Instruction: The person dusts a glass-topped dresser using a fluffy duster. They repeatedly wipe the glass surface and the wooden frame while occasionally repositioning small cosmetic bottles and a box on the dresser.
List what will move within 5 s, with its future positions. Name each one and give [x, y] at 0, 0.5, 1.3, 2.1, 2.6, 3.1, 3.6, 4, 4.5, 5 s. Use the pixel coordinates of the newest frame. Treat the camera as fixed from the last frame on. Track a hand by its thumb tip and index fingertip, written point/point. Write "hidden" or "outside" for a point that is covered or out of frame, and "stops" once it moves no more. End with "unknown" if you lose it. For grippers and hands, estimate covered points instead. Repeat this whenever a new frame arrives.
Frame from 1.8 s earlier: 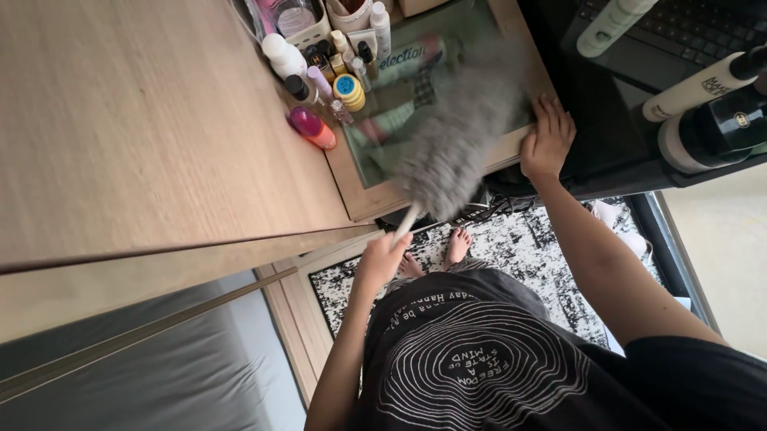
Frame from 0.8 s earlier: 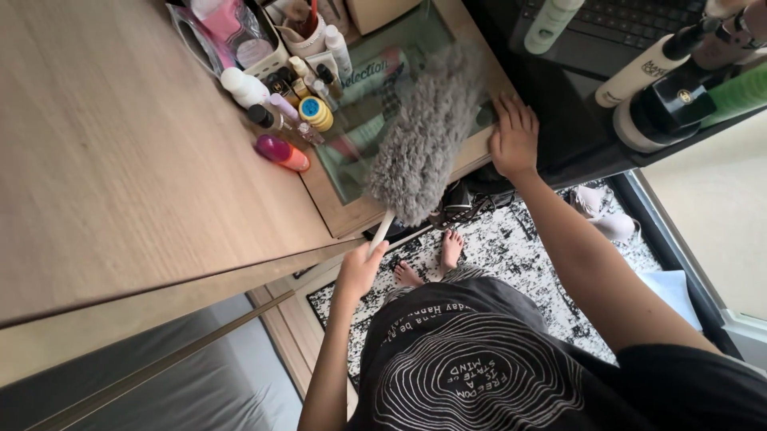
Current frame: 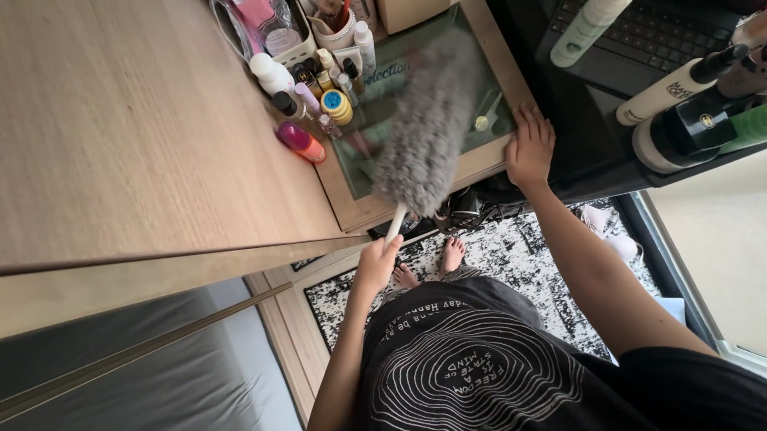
gray fluffy duster with white handle: [427, 136] [432, 140] [418, 142] [433, 136] [424, 121] [425, 123] [444, 140] [417, 125] [437, 135] [445, 137]

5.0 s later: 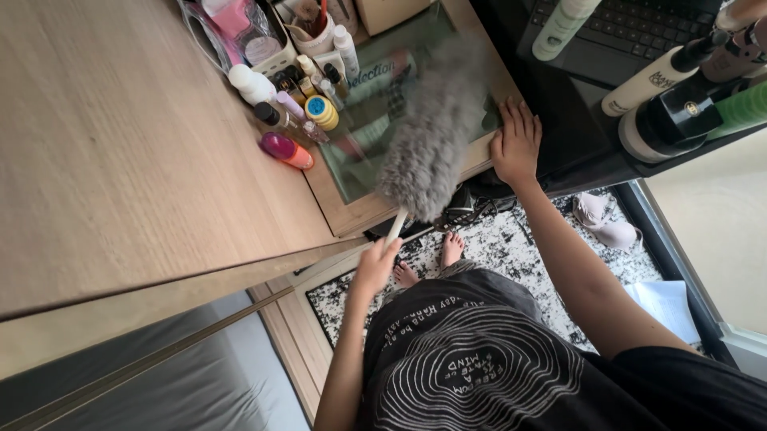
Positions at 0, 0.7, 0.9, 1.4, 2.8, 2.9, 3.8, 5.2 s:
gray fluffy duster with white handle: [431, 136] [394, 122] [419, 138] [427, 143] [445, 101] [450, 103] [455, 125] [455, 141]
left hand: [399, 241]/[395, 253] [383, 231]/[370, 237] [385, 234]/[370, 236] [394, 241]/[377, 242] [413, 197]/[415, 205] [384, 184]/[383, 198] [360, 183]/[360, 194] [360, 184]/[359, 194]
right hand: [498, 127]/[499, 104] [495, 122]/[499, 104] [500, 122]/[499, 104] [496, 124]/[500, 106] [479, 228]/[479, 220] [492, 221]/[495, 222] [506, 226]/[515, 241] [525, 233]/[537, 250]

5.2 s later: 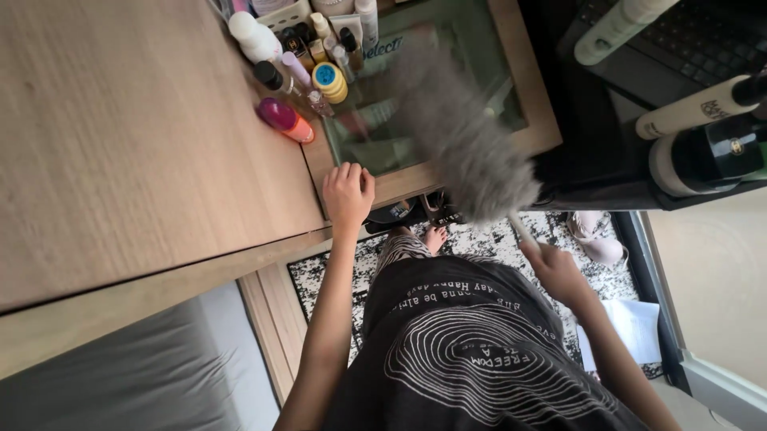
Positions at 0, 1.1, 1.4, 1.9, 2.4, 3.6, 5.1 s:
gray fluffy duster with white handle: [467, 139] [439, 180] [536, 109] [536, 107] [519, 108] [437, 182] [440, 183]
right hand: [524, 248]/[532, 266] [523, 261]/[527, 273] [547, 232]/[548, 260] [555, 226]/[558, 252] [544, 232]/[550, 253] [525, 253]/[537, 275] [531, 248]/[540, 268]

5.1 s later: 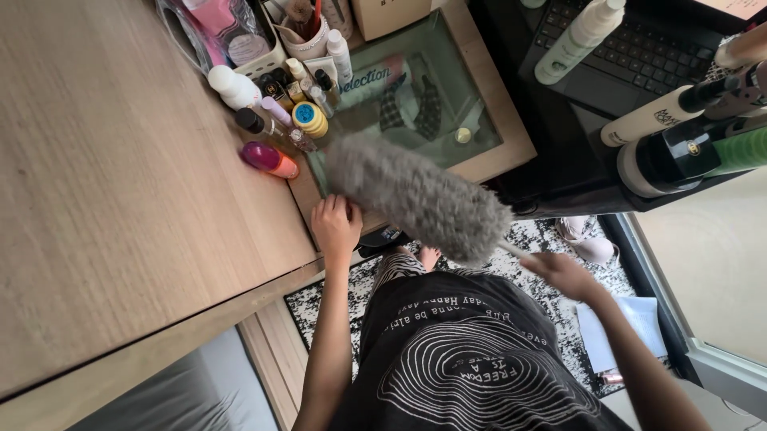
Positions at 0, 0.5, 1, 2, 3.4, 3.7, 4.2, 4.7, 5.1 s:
gray fluffy duster with white handle: [428, 204] [426, 204] [422, 212] [450, 171] [477, 141] [484, 147] [483, 147] [472, 164] [443, 192]
right hand: [523, 259]/[534, 277] [523, 261]/[535, 281] [519, 266]/[532, 284] [529, 251]/[531, 270] [536, 239]/[546, 267] [551, 234]/[558, 250] [555, 231]/[570, 260] [548, 239]/[560, 264] [538, 251]/[548, 269]

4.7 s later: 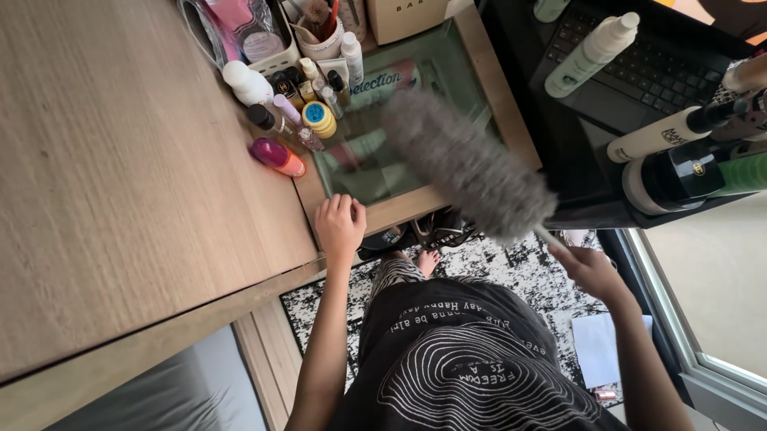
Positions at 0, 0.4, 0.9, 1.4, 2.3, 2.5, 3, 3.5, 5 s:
gray fluffy duster with white handle: [476, 172] [445, 198] [433, 198] [456, 180] [441, 195] [484, 149] [485, 156] [492, 151] [456, 159]
right hand: [549, 251]/[559, 276] [538, 262]/[547, 280] [523, 265]/[531, 285] [533, 257]/[540, 279] [524, 262]/[538, 279] [535, 243]/[548, 252] [539, 248]/[550, 251] [549, 245]/[560, 250] [523, 244]/[528, 263]

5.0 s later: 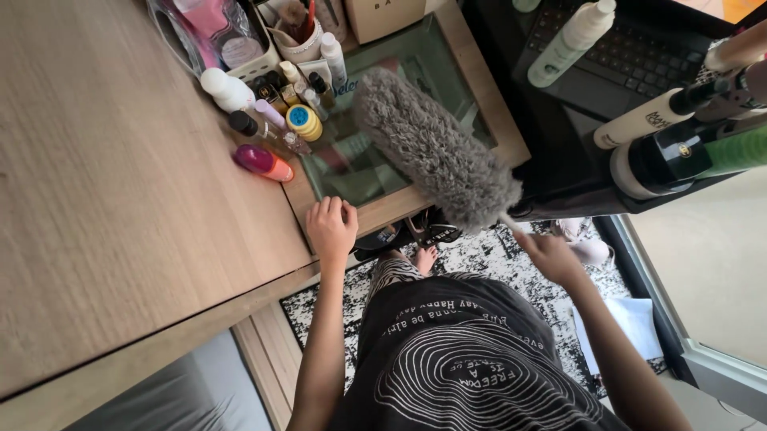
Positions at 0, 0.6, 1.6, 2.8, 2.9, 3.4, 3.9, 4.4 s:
gray fluffy duster with white handle: [443, 156] [432, 186] [447, 190] [477, 146] [486, 125] [479, 133] [486, 127] [488, 130]
right hand: [515, 238]/[522, 256] [517, 252]/[526, 272] [535, 251]/[542, 264] [542, 232]/[547, 246] [533, 227]/[538, 251] [543, 243]/[548, 233] [535, 226]/[540, 250] [540, 221]/[539, 263]

